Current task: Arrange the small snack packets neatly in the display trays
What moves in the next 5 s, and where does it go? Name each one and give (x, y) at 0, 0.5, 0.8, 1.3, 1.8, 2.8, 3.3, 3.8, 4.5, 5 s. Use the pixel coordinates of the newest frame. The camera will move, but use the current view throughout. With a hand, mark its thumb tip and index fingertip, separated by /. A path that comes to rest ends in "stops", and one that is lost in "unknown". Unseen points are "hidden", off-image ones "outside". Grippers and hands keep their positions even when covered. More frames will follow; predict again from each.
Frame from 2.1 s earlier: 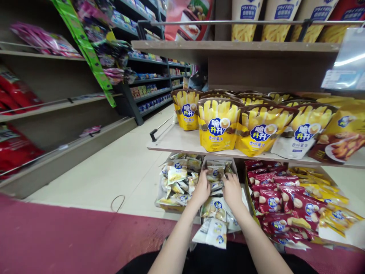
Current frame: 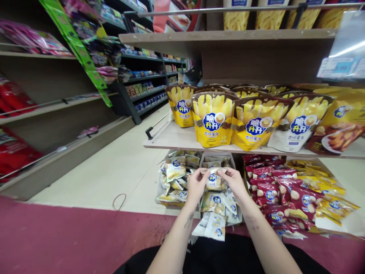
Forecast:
small white and yellow snack packet: (214, 180) (212, 183) (207, 183) (201, 177) (201, 180) (206, 165) (215, 175) stops
left hand: (210, 172)/(210, 171) (210, 175)/(212, 173) (204, 170)/(205, 173) (192, 166)/(194, 168) (198, 171)/(199, 172) (199, 169)/(197, 167) (209, 178)/(208, 172) (202, 176)/(203, 171) (206, 176)/(209, 174) (210, 188)/(211, 188)
right hand: (219, 171)/(218, 171) (213, 180)/(212, 174) (209, 180)/(207, 174) (213, 174)/(214, 176) (204, 186)/(206, 176) (208, 194)/(204, 184) (210, 197)/(208, 197) (218, 186)/(218, 183) (212, 186)/(215, 174) (224, 168)/(221, 165)

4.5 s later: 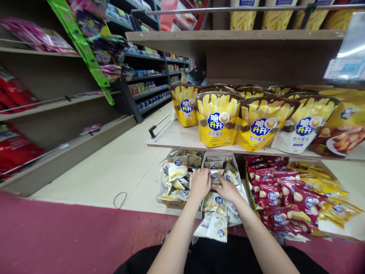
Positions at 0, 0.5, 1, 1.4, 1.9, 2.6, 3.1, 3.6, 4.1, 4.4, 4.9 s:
small white and yellow snack packet: (231, 174) (229, 172) (209, 166) (218, 179) (210, 173) (210, 175) (204, 173) (215, 178) stops
left hand: (208, 176)/(211, 174) (211, 188)/(212, 188) (198, 167)/(198, 167) (203, 177)/(203, 179) (202, 169)/(203, 171) (203, 172)/(204, 172) (196, 167)/(197, 170) (205, 174)/(206, 173) (204, 179)/(208, 177) stops
right hand: (213, 186)/(216, 174) (226, 169)/(223, 165) (237, 161)/(222, 172) (222, 168)/(210, 178) (214, 176)/(218, 167) (221, 178)/(219, 177) (216, 177)/(218, 178) (223, 172)/(221, 173) (225, 179)/(223, 183) stops

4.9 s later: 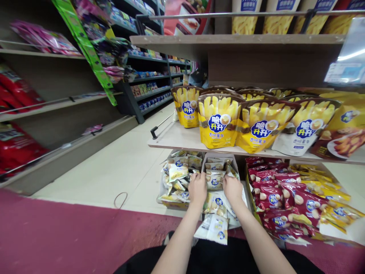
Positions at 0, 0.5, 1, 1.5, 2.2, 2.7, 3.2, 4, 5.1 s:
small white and yellow snack packet: (215, 203) (215, 203) (216, 202) (212, 183) (215, 173) (212, 176) (199, 168) (209, 179) (218, 192)
left hand: (203, 178)/(206, 178) (208, 191)/(215, 185) (218, 214)/(219, 197) (207, 190)/(214, 180) (204, 174)/(207, 181) (198, 174)/(199, 176) (198, 172)/(192, 169) (204, 174)/(198, 175) (211, 193)/(213, 188)
right hand: (225, 179)/(225, 182) (219, 185)/(217, 183) (228, 174)/(227, 173) (231, 172)/(226, 183) (226, 173)/(221, 179) (225, 176)/(220, 176) (234, 207)/(227, 185) (210, 211)/(207, 200) (217, 241)/(214, 222)

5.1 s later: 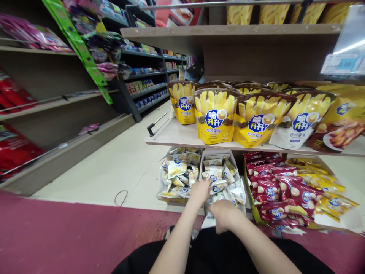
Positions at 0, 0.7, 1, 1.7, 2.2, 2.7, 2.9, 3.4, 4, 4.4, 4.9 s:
small white and yellow snack packet: (216, 218) (227, 176) (220, 177) (217, 179) (216, 178) (216, 183) (215, 190) (216, 191) hidden hidden hidden
small white and yellow snack packet: hidden (231, 201) (231, 201) (231, 201) (230, 197) (232, 208) (235, 205) (234, 205) (228, 197) (223, 198) (220, 196)
left hand: (210, 188)/(212, 184) (207, 180)/(210, 179) (215, 177)/(215, 169) (215, 183)/(211, 176) (214, 180)/(209, 176) (209, 187)/(209, 177) (207, 192)/(208, 187) (208, 189)/(213, 186) (220, 196)/(220, 190) (213, 198)/(211, 193) (217, 194)/(213, 191)
right hand: (216, 233)/(213, 215) (231, 173)/(230, 172) (226, 170)/(225, 171) (210, 207)/(205, 199) (213, 208)/(206, 203) (229, 211)/(225, 210) (236, 203)/(228, 205) (238, 200)/(226, 193) (227, 189)/(224, 180) (220, 189)/(221, 185) (224, 190)/(224, 188)

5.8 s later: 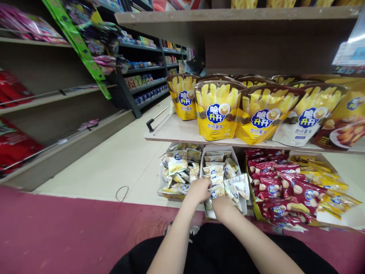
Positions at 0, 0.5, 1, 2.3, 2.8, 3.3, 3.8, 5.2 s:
small white and yellow snack packet: (216, 193) (211, 183) (210, 184) (212, 189) stops
small white and yellow snack packet: (238, 186) (238, 186) (230, 186) (216, 199) (211, 203) stops
small white snack packet: hidden hidden hidden hidden (227, 172) (227, 172) (227, 173) (199, 163)
left hand: (207, 193)/(210, 192) (208, 198)/(212, 199) (213, 200)/(217, 198) (204, 187)/(206, 187) (204, 184)/(208, 185) (206, 183)/(209, 184) (205, 178)/(210, 179) (202, 167)/(198, 160)

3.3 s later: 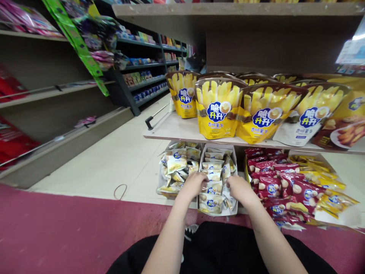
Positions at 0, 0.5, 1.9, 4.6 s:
small white snack packet: (226, 171) (227, 172) (199, 162) (196, 166)
left hand: (206, 182)/(209, 183) (205, 177)/(210, 177) (202, 166)/(198, 159) (195, 163)/(195, 164)
right hand: (233, 190)/(228, 188) (229, 170)/(231, 169) (229, 171)/(229, 167) (215, 182)/(214, 177)

